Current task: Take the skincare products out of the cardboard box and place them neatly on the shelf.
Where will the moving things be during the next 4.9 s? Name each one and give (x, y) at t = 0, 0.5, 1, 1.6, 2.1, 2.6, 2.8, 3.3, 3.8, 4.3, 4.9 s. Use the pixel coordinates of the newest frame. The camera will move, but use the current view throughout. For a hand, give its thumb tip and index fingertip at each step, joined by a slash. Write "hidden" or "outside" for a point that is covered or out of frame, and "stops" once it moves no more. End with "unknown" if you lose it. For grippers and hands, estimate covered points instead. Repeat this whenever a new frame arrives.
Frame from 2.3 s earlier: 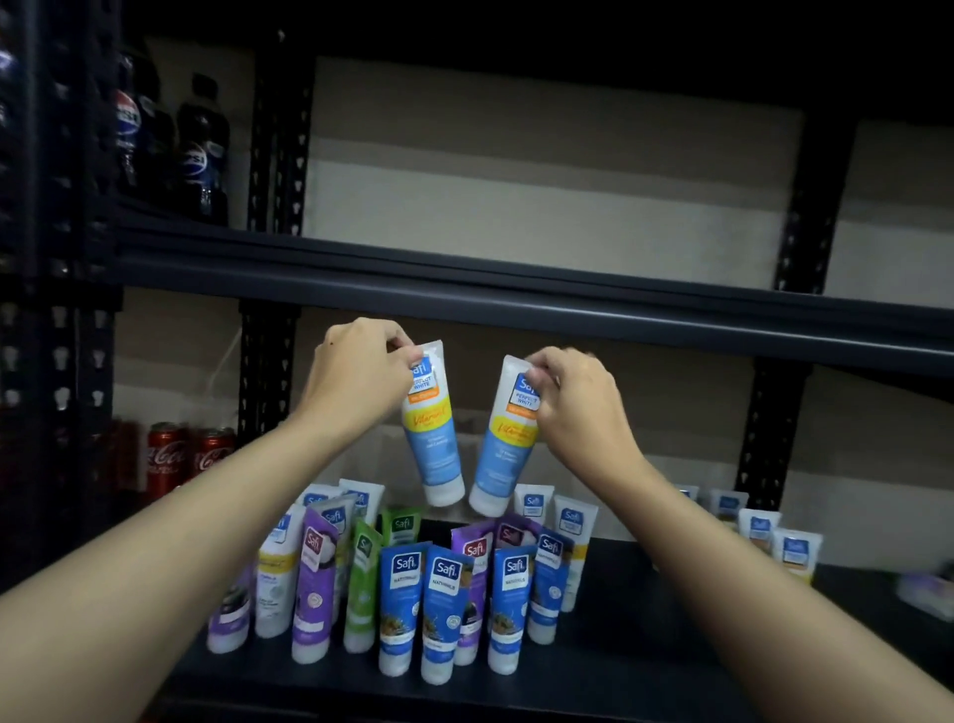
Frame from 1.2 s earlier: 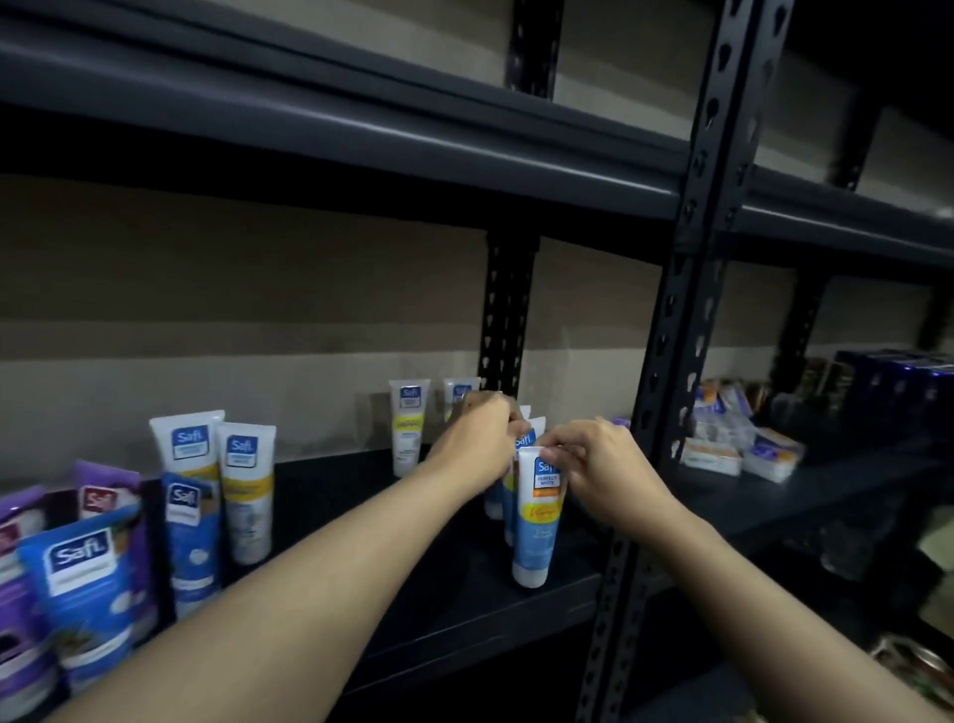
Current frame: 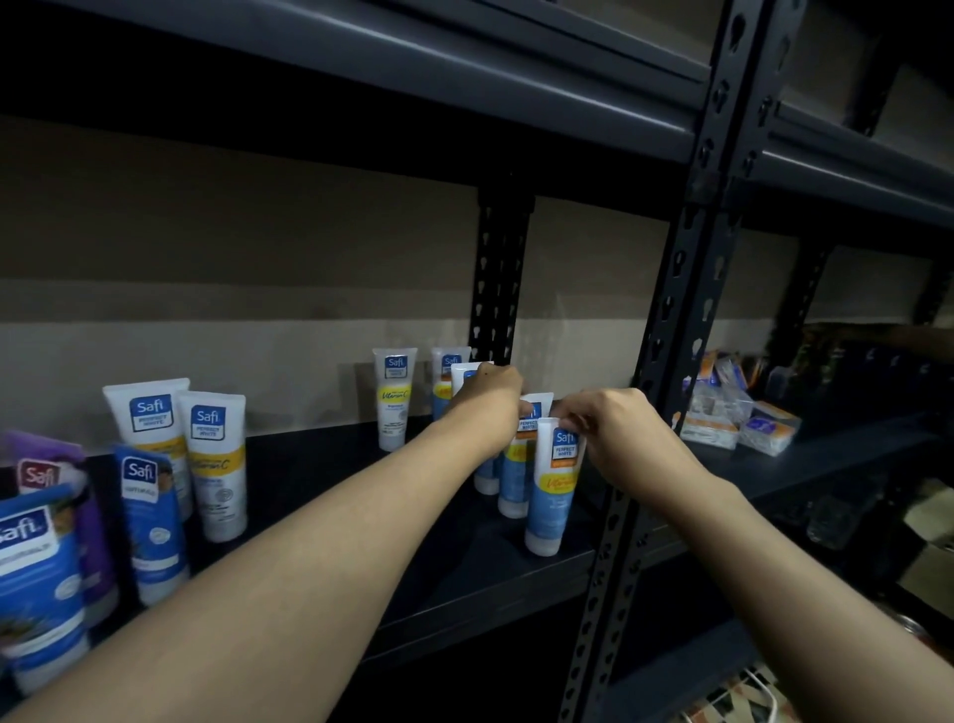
blue and white Safi tube with yellow band: (519, 459) (519, 459) (519, 458) (520, 459) (519, 459) (519, 458) (518, 460) (460, 481) stops
blue and white Safi tube with yellow band: (555, 486) (558, 487) (557, 489) (556, 488) (558, 489) (557, 487) (557, 488) (485, 526) stops
purple Safi Naturals tube: (72, 514) (72, 514) (72, 514) (72, 514) (72, 514) (72, 514) (72, 514) (72, 514) (72, 514) (52, 482) (53, 469)
left hand: (519, 396)/(511, 386) (518, 393)/(510, 385) (508, 394)/(514, 395) (508, 390)/(512, 391) (510, 391)/(507, 394) (510, 394)/(508, 395) (518, 394)/(509, 392) (353, 356)/(370, 354) outside outside outside
right hand: (576, 425)/(555, 433) (582, 427)/(556, 433) (575, 426)/(562, 435) (581, 430)/(563, 440) (584, 435)/(553, 429) (587, 439)/(562, 443) (570, 425)/(542, 407) (429, 382)/(417, 345) outside (16, 442)/(29, 436) (18, 427)/(27, 429)

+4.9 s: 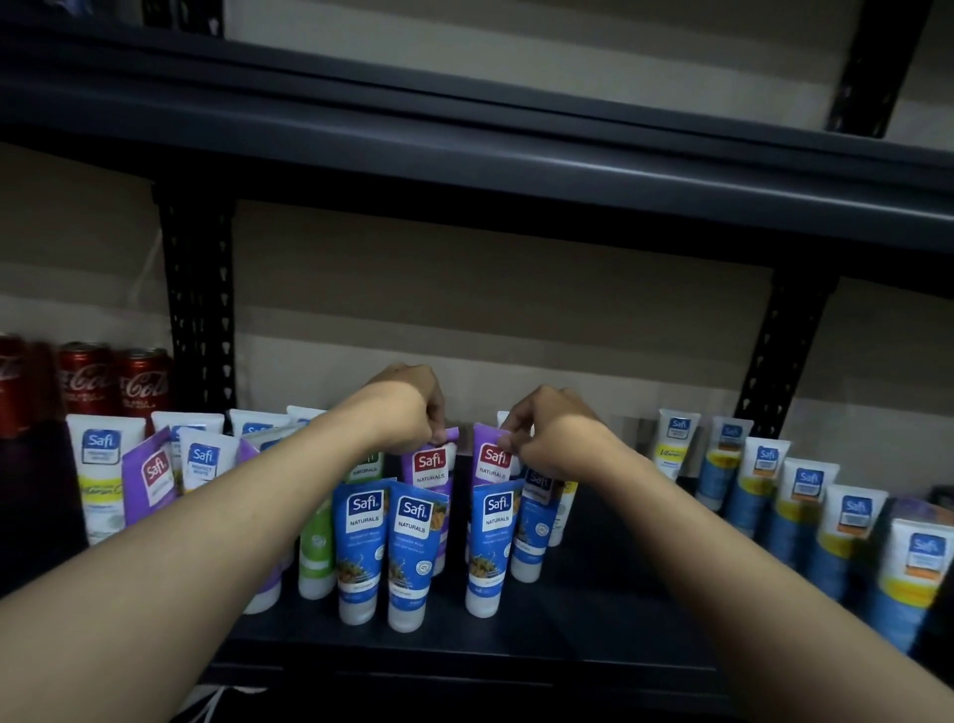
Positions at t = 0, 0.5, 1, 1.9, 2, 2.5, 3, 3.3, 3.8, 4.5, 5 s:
purple Safi Naturals tube: (432, 492) (446, 381) (572, 387) (622, 419) stops
purple Safi Naturals tube: (493, 465) (518, 377) (645, 408) (636, 493) (627, 492) (622, 490) stops
left hand: (446, 431)/(442, 431) (451, 299)/(442, 297) (549, 278)/(555, 296) (630, 386)/(622, 387) (626, 393)/(620, 395) (624, 402)/(618, 405) (609, 414)/(615, 401) stops
right hand: (497, 436)/(500, 438) (539, 316)/(542, 318) (679, 308)/(671, 318) (645, 436)/(642, 444) (636, 436)/(632, 443) (630, 432)/(626, 438) stops

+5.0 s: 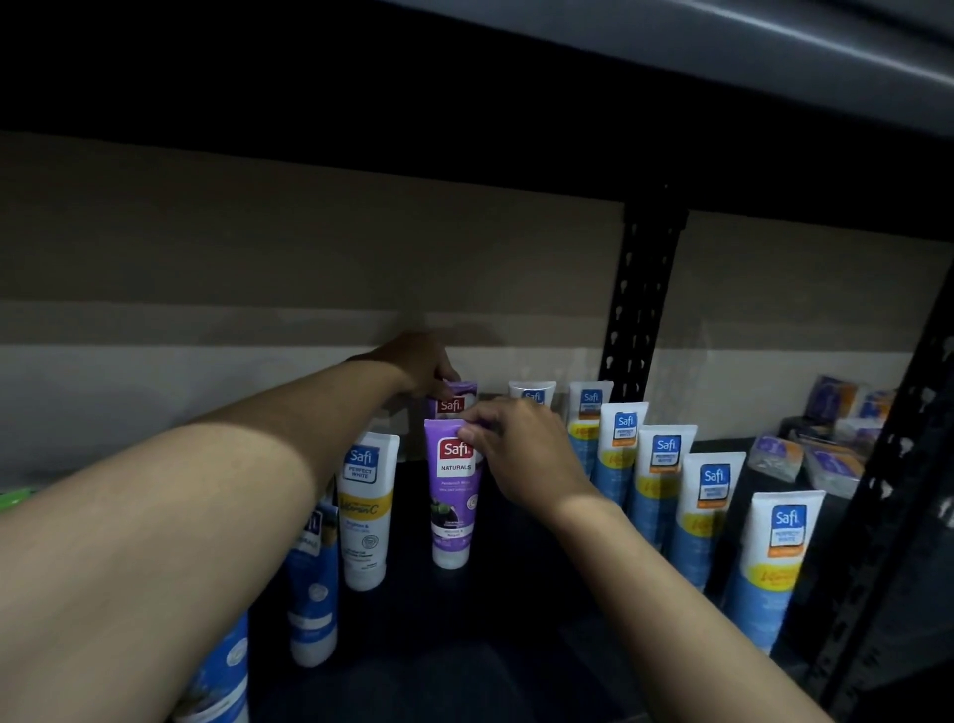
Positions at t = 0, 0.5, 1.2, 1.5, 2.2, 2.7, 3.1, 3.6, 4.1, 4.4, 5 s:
white Safi tube with yellow band: outside outside outside outside outside outside hidden hidden hidden (559, 463) (547, 456)
white Safi tube with yellow band: hidden hidden hidden outside outside outside outside hidden (279, 707) (639, 542) (587, 500)
left hand: (453, 390)/(458, 382) (455, 389)/(457, 386) (304, 345)/(319, 346) outside outside outside outside unknown
right hand: (455, 425)/(455, 428) (452, 427)/(451, 421) (431, 382)/(415, 357) (184, 353)/(144, 322) outside outside outside outside (331, 324)/(295, 370) (627, 375)/(615, 392) (592, 414)/(578, 427)

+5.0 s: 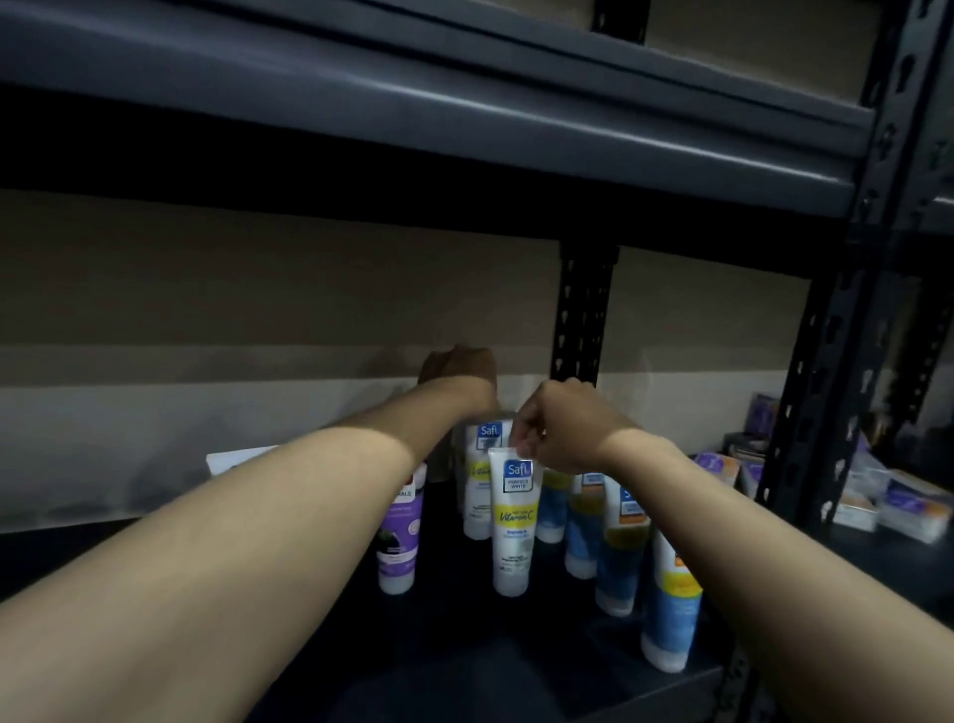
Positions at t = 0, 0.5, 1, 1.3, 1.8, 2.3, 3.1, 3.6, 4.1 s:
white Safi tube with yellow band: (514, 520) (508, 517) (506, 518) (506, 520) (508, 521) (509, 520) (525, 465) stops
left hand: (488, 401)/(481, 389) (483, 416)/(481, 400) (487, 423)/(483, 409) (490, 425)/(485, 417) (490, 433)/(489, 419) (491, 431)/(489, 419) outside outside outside
right hand: (521, 439)/(508, 452) (511, 441)/(503, 440) (510, 437)/(499, 436) (511, 443)/(501, 439) (512, 449)/(509, 443) (517, 447)/(511, 441) outside outside outside

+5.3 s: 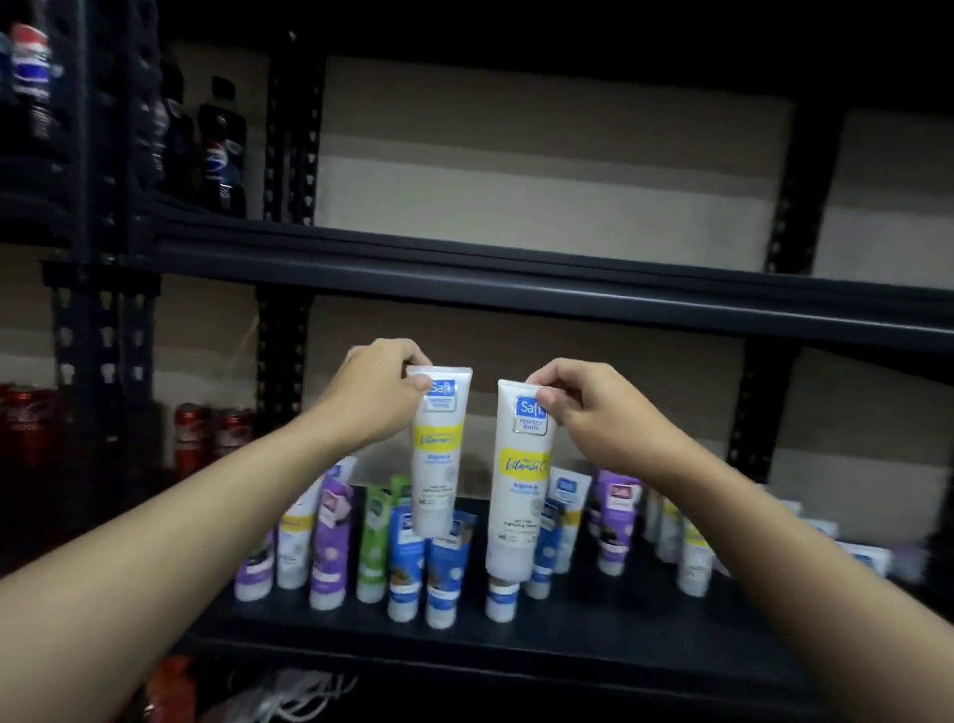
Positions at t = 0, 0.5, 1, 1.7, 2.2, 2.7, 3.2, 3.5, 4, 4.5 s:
white Safi tube with yellow band: (438, 452) (685, 518) (707, 555) (716, 562) stops
white Safi tube with yellow band: (520, 480) (730, 561) (740, 586) (748, 597) stops
left hand: (424, 376)/(432, 379) (671, 451)/(676, 447) (694, 504)/(696, 498) (717, 516)/(709, 502) (717, 525)/(708, 499) stops
right hand: (531, 388)/(521, 398) (742, 484)/(737, 488) (760, 523)/(752, 523) (762, 533)/(754, 533) stops

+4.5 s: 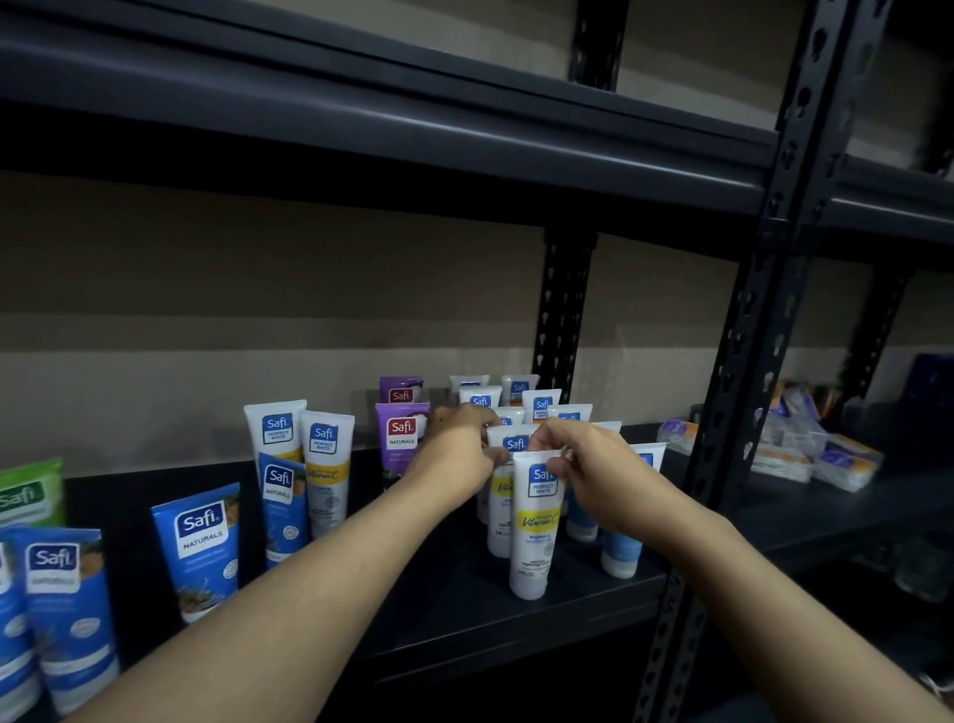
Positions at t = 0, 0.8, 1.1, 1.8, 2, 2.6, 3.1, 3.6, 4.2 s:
white Safi tube with yellow band: (502, 490) (502, 492) (496, 519) stops
purple Safi Naturals tube: hidden hidden outside outside outside outside (22, 610) (393, 492) (415, 482)
purple Safi Naturals tube: outside outside outside outside outside outside (184, 633) (427, 542) (433, 532)
left hand: (505, 451)/(498, 418) (492, 441)/(492, 404) (389, 407)/(392, 396) outside outside outside outside (406, 406)/(408, 410) (415, 415)/(421, 420)
right hand: (547, 454)/(531, 455) (539, 450)/(526, 437) (435, 410)/(427, 389) outside outside outside (91, 495)/(98, 522) (407, 444)/(408, 449) (415, 446)/(413, 449)

